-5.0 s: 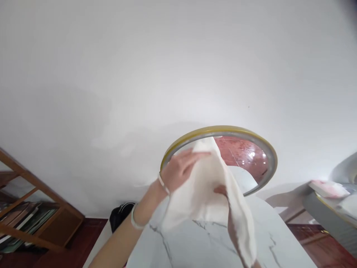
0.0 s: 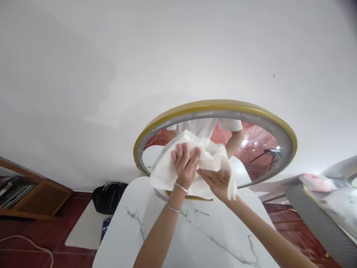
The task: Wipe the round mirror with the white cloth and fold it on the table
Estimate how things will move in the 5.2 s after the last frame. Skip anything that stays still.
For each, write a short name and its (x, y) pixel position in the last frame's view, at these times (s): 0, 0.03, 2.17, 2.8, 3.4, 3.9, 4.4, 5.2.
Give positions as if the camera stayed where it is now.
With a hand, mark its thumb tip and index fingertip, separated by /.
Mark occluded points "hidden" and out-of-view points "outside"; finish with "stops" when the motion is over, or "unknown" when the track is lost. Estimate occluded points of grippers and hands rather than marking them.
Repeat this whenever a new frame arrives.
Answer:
white cloth: (192, 162) (195, 158) (214, 195) (221, 168) (210, 208) (194, 240) outside outside
left hand: (191, 159)/(198, 148) (195, 153)/(203, 142) (236, 182)/(238, 180) (214, 171)/(220, 165) (189, 212)/(201, 201) outside outside outside

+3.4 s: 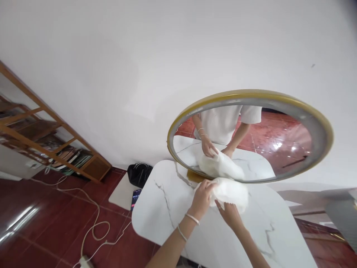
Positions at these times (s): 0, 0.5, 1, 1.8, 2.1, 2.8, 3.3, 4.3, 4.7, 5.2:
white cloth: (228, 193) (210, 213) (204, 234) (196, 252) (194, 249) (203, 256) (236, 248) outside (288, 258) (267, 252)
left hand: (207, 191)/(220, 184) (180, 227)/(188, 225) (159, 225)/(162, 224) (153, 233)/(157, 232) (153, 236)/(157, 234) (155, 222)/(157, 223) (188, 211)/(186, 208) outside (244, 193)/(239, 196) (227, 197)/(223, 195)
right hand: (218, 198)/(217, 194) (241, 228)/(239, 213) (246, 246)/(248, 233) (237, 258)/(233, 252) (235, 262)/(233, 254) (255, 259)/(254, 250) outside outside (320, 207)/(312, 208) (296, 215)/(293, 217)

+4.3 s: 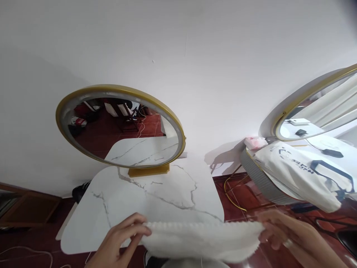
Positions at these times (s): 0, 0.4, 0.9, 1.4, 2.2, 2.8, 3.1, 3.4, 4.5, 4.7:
white cloth: (202, 240) (194, 207) (194, 210) (192, 198) (190, 186) (191, 188) (192, 180) (192, 199) stops
left hand: (145, 234)/(149, 239) (167, 172)/(166, 177) (167, 181)/(164, 181) (166, 173)/(164, 170) unknown
right hand: (264, 221)/(254, 218) (213, 162)/(212, 164) (212, 173)/(213, 176) (210, 166)/(211, 164) (187, 162)/(189, 158) (190, 172)/(192, 164) (198, 174)/(200, 165) (199, 201)/(201, 186) (194, 209)/(194, 192) (193, 209)/(194, 192)

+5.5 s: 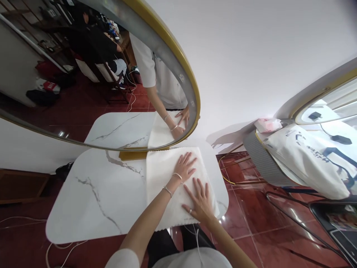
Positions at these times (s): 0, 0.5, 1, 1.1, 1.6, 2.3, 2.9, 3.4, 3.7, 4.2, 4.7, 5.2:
white cloth: (180, 186) (138, 191) (151, 190) (147, 190) (104, 195) (104, 188) (99, 197) (112, 175) (104, 180) (115, 205) (102, 179) (108, 210)
left hand: (195, 169)/(197, 158) (157, 171)/(159, 159) (178, 168)/(176, 155) (171, 169)/(170, 156) (136, 173)/(136, 160) (107, 166)/(105, 156) (99, 177)/(100, 166) (105, 156)/(105, 149) (92, 181)/(93, 171) (103, 215)/(100, 197) (92, 186)/(91, 174) (94, 221)/(91, 205)
right hand: (183, 204)/(184, 185) (137, 214)/(142, 191) (154, 212)/(157, 191) (151, 213)/(153, 192) (102, 222)/(108, 198) (112, 167)/(118, 155) (112, 176)/(114, 163) (118, 154)/(124, 148) (102, 172)/(105, 167) (105, 224)/(103, 206) (92, 193)/(94, 179) (95, 238)/(96, 215)

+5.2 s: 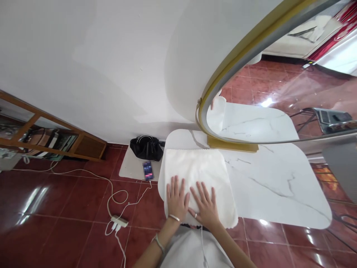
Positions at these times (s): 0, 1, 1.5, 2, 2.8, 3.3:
white cloth: (199, 186) (187, 182) (218, 176) hidden outside (336, 72)
left hand: (186, 192)/(184, 178) (163, 154)/(159, 154) (230, 191)/(218, 184) unknown
right hand: (189, 206)/(190, 188) (179, 200)/(178, 181) (192, 195)/(190, 186) unknown

